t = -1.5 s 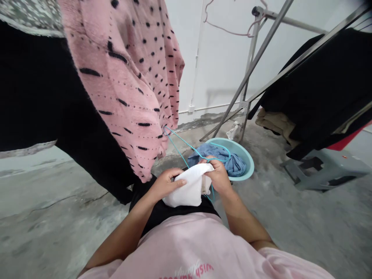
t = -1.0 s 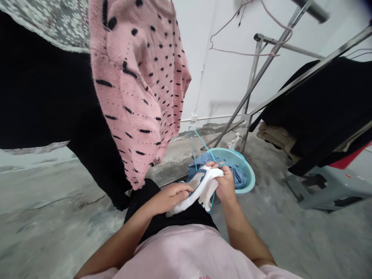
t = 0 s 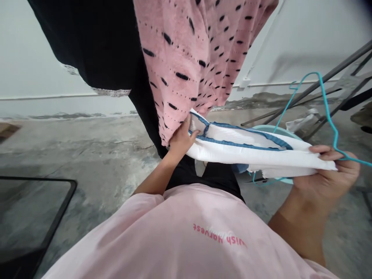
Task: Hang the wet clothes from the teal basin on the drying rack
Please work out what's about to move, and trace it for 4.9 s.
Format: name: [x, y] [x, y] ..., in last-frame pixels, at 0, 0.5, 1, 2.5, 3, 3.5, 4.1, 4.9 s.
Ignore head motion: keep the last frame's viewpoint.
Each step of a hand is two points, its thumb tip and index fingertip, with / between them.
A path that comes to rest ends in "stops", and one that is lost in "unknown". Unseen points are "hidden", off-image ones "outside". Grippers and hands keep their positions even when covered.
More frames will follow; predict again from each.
white garment with blue trim: [253, 151] [257, 167] [232, 176] [228, 161] [230, 173] [228, 173] [229, 170] [233, 166]
teal clothes hanger: [317, 128] [308, 150] [296, 138] [313, 144] [310, 146] [306, 148] [295, 150] [296, 149]
left hand: [197, 131]/[189, 116] [217, 191]/[218, 188] [220, 184]/[223, 193] [216, 165]/[218, 168] [222, 194]/[220, 199] [226, 189]/[225, 192] [224, 178]/[225, 178] [215, 158]/[211, 159]
right hand: [311, 163]/[324, 164] [303, 156]/[315, 152] [320, 152]/[317, 162] outside/[344, 178] unknown

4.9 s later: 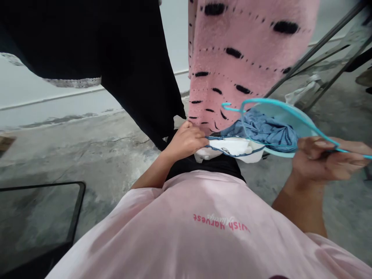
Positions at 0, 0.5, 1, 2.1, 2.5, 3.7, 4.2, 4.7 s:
white garment with blue trim: [230, 149] [217, 153] [217, 151] [210, 150] [211, 154] [227, 138] [224, 139] [213, 125]
teal clothes hanger: [296, 122] [297, 121] [253, 139] [306, 106] [266, 132] [256, 101] [244, 90] [233, 73]
left hand: [210, 143]/[207, 144] [211, 148]/[210, 148] [209, 150]/[208, 147] [185, 143]/[177, 142] [193, 155]/[178, 148] [182, 114]/[185, 116] [166, 113]/[168, 113] [160, 113]/[163, 114]

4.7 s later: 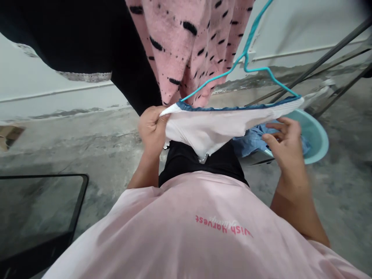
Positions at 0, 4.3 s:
left hand: [168, 112]/[170, 113] [213, 149]/[212, 152]

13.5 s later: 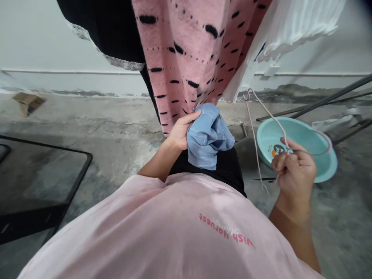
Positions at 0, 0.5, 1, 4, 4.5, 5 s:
blue shirt: hidden hidden [211, 143] hidden hidden [264, 133]
pink clothes hanger: [276, 143] [277, 149] [254, 165] hidden hidden [361, 77]
right hand: [286, 152]/[282, 140] [292, 158]/[284, 151] [254, 169]/[249, 166] unknown

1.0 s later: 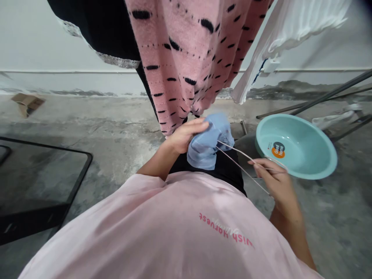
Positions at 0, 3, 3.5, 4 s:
blue shirt: [209, 141] hidden hidden [262, 130]
pink clothes hanger: [253, 163] hidden hidden [360, 71]
left hand: [210, 122]/[211, 126] [237, 234]/[252, 258] unknown

